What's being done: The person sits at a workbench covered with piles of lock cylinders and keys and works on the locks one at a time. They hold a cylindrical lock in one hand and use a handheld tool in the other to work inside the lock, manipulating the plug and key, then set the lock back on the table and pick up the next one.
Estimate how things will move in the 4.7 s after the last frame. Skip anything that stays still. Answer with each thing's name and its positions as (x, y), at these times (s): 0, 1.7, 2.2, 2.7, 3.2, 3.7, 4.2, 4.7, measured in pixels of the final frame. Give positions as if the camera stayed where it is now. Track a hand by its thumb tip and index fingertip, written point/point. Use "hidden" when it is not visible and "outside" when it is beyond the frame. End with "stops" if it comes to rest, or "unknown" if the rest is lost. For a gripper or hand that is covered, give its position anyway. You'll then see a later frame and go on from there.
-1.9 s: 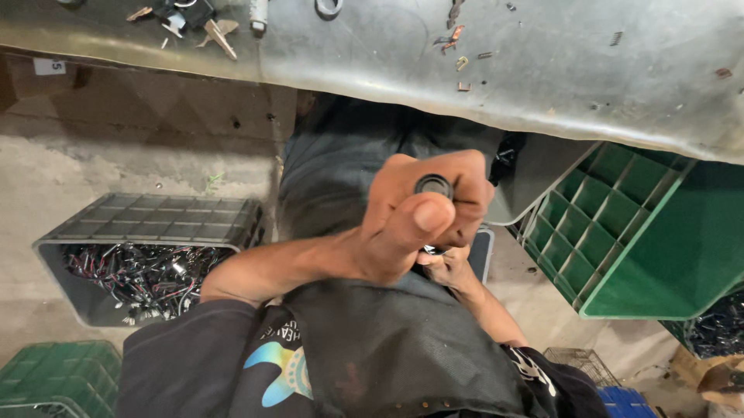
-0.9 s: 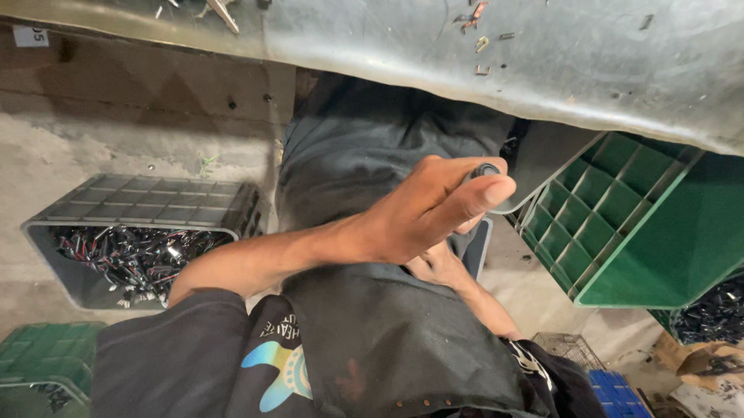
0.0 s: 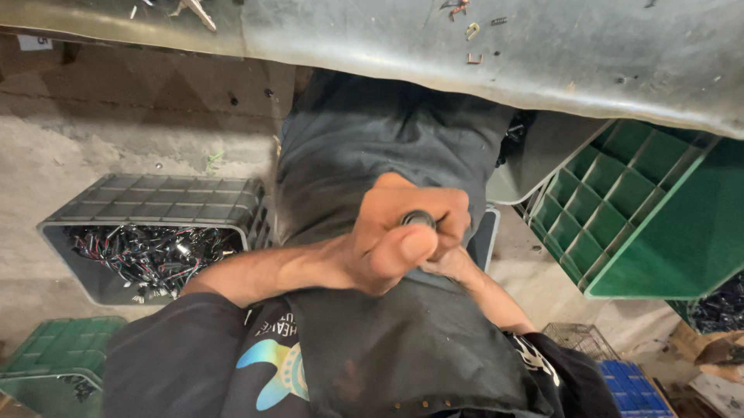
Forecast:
grey-handled screwdriver tool: (417, 221) (116, 149) (130, 149) outside (320, 77) (474, 44) outside (365, 123)
black cylindrical lock: hidden hidden hidden hidden (522, 104) (573, 169) hidden hidden
black lock cylinder with keys: hidden hidden hidden hidden hidden outside outside (558, 148)
left hand: (419, 242)/(419, 253) (54, 124)/(145, 156) (74, 123)/(154, 155) (25, 55)/(59, 74) (368, 63)/(365, 58) (505, 28)/(514, 2) outside (448, 120)/(460, 92)

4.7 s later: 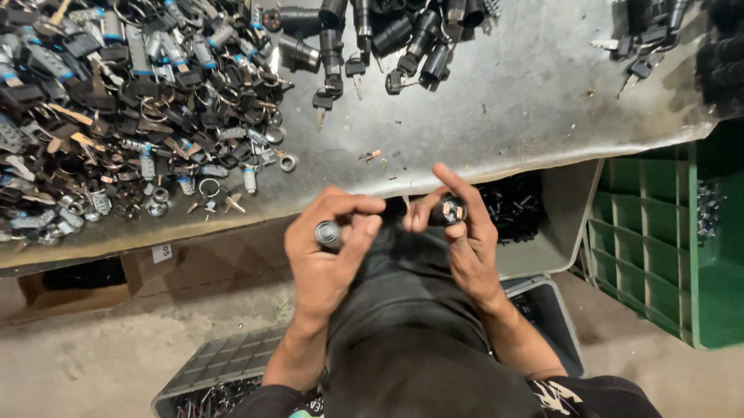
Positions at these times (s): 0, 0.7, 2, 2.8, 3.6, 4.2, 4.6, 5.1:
grey-handled screwdriver tool: (329, 235) (393, 245) (396, 260) (387, 278) (400, 290) (413, 299) (388, 319) (386, 334)
black lock cylinder with keys: (449, 211) (457, 214) (459, 240) (452, 245) (456, 236) (462, 251) (575, 239) (610, 130)
left hand: (382, 217)/(378, 201) (429, 232)/(418, 206) (431, 256)/(424, 255) (417, 271)/(408, 274) (424, 274)/(410, 267) (435, 274)/(430, 255) (409, 293)/(408, 287) (406, 313)/(401, 308)
right hand: (448, 231)/(434, 180) (483, 201)/(460, 212) (467, 218)/(463, 234) (453, 226)/(451, 234) (467, 215)/(465, 218) (475, 236)/(467, 245) (565, 270)/(573, 253) (581, 75)/(623, 57)

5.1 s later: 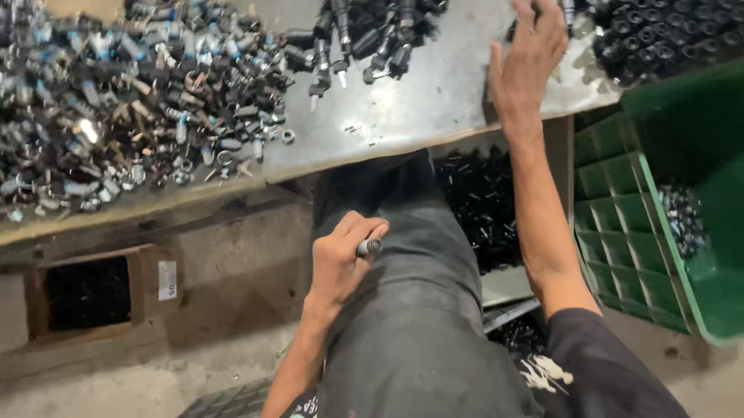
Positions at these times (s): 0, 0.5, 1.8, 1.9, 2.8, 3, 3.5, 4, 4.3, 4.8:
grey-handled screwdriver tool: (369, 247) (371, 234) (333, 79) (313, 80) (396, 53) (392, 61) (361, 52) (396, 29) outside (290, 141)
black lock cylinder with keys: (536, 84) (546, 6) stops
bunch of black locks with keys: hidden hidden (397, 69) (399, 70) (478, 90) (467, 87) outside outside outside outside
black lock cylinder with blue end: hidden hidden hidden hidden hidden hidden hidden hidden outside (307, 120)
left hand: (384, 227)/(380, 222) (380, 226)/(382, 214) (349, 75)/(334, 57) (335, 75)/(317, 52) (398, 56)/(401, 30) (383, 61)/(391, 34) (367, 58)/(367, 20) (386, 13)/(388, 15) outside (330, 122)/(319, 105)
right hand: (498, 35)/(515, 9) outside (377, 73)/(393, 52) (378, 77)/(395, 56) (459, 77)/(469, 65) (443, 82)/(456, 64) (403, 7)/outside outside (466, 2)/outside outside

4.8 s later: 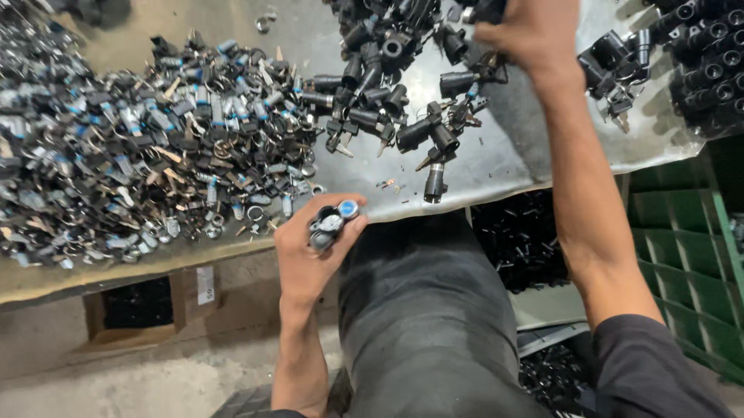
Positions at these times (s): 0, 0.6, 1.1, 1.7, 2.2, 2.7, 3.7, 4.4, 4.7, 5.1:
grey-handled screwdriver tool: (321, 240) (322, 201) (343, 89) (344, 100) (354, 116) (308, 93) (387, 137) (437, 157) (460, 181) (540, 249)
bunch of black locks with keys: (486, 16) (567, 139) (452, 223) (473, 209) (476, 211) (479, 213) (457, 245) (496, 191) (493, 207) (535, 262)
small bunch of black locks: hidden hidden hidden hidden (376, 118) (334, 92) (414, 130) (453, 164) (483, 192) (532, 266)
black lock cylinder with blue end: (338, 216) (330, 178) (351, 78) hidden hidden hidden hidden hidden hidden hidden
left hand: (362, 216)/(350, 200) (356, 178)/(345, 171) (349, 99)/(343, 70) (354, 109)/(332, 97) (370, 132)/(351, 103) (355, 108)/(332, 96) (410, 156)/(405, 109) (457, 177)/(442, 144) (483, 202)/(477, 165) (563, 278)/(550, 234)
right hand: (482, 30)/(511, 21) (603, 137)/(581, 109) (434, 241)/(434, 189) (473, 215)/(458, 171) (477, 223)/(462, 176) (480, 225)/(467, 178) (437, 264)/(440, 210) (472, 202)/(487, 165) (480, 207)/(493, 170) (542, 267)/(512, 252)

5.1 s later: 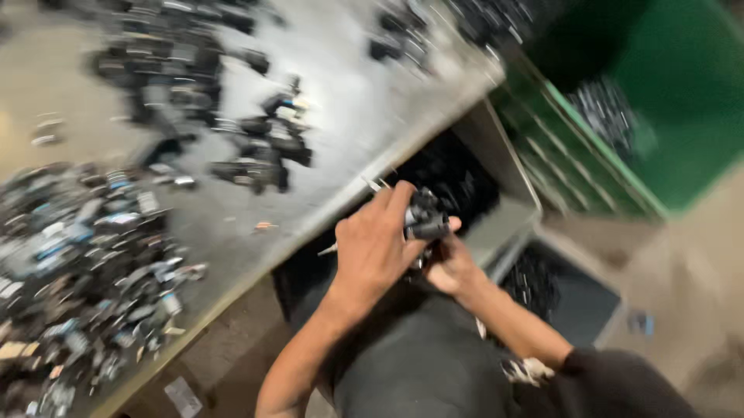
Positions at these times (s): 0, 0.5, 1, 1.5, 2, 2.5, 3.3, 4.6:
grey-handled screwdriver tool: (412, 217) (540, 277) (612, 325) (534, 277) (360, 305) (337, 272) (283, 278) (262, 319)
bunch of black locks with keys: (428, 223) (536, 290) (611, 339) hidden hidden hidden hidden hidden
small bunch of black locks: (428, 228) (531, 296) (607, 344) hidden hidden hidden hidden hidden
black cylindrical lock: hidden hidden hidden hidden hidden (305, 151) (288, 214) (323, 254)
left hand: (442, 232)/(412, 200) (525, 296)/(544, 258) (590, 351)/(635, 334) (544, 289)/(551, 269) (380, 294)/(372, 281) (343, 275)/(336, 257) (305, 261)/(297, 260) (279, 297)/(276, 293)
right hand: (443, 220)/(417, 218) (561, 282)/(520, 255) (626, 342)/(609, 297) (593, 337)/(569, 338) (549, 202)/(561, 185) (312, 177)/(300, 138) (299, 217)/(271, 207) (315, 270)/(304, 251)

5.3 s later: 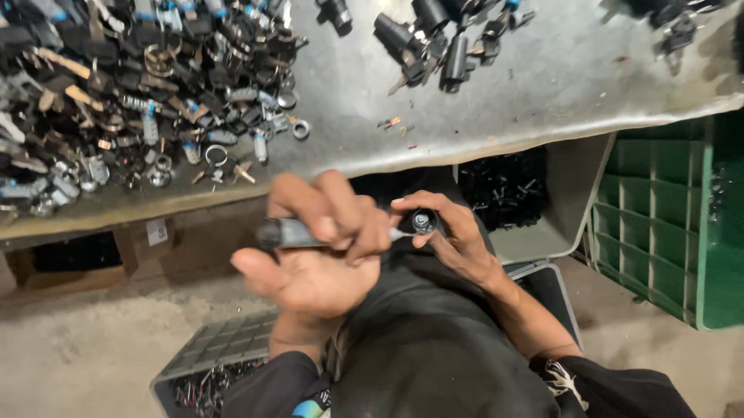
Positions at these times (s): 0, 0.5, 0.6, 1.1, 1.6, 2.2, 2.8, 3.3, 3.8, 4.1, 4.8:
grey-handled screwdriver tool: (300, 233) (346, 226) (344, 226) (345, 245) (297, 261) (292, 219) (260, 215) (246, 227) (210, 228) (368, 156) (380, 205)
black cylindrical lock: (422, 221) (417, 243) (416, 245) (424, 241) (427, 260) (334, 52) outside outside (575, 56) (543, 130) hidden
left hand: (228, 262)/(322, 232) (317, 227)/(368, 237) (317, 225)/(366, 239) (328, 234)/(370, 255) (261, 259)/(329, 278) (321, 193)/(327, 213) (274, 192)/(286, 218) (257, 202)/(270, 227) (232, 187)/(248, 196) (392, 134)/(384, 128) (412, 174)/(408, 170)
right hand: (408, 232)/(401, 205) (407, 253)/(399, 226) (405, 256)/(399, 227) (415, 257)/(407, 230) (432, 282)/(411, 248) (336, 69)/(309, 23) outside outside (550, 77)/(576, 33) (521, 153)/(538, 118) (449, 106)/(490, 57)

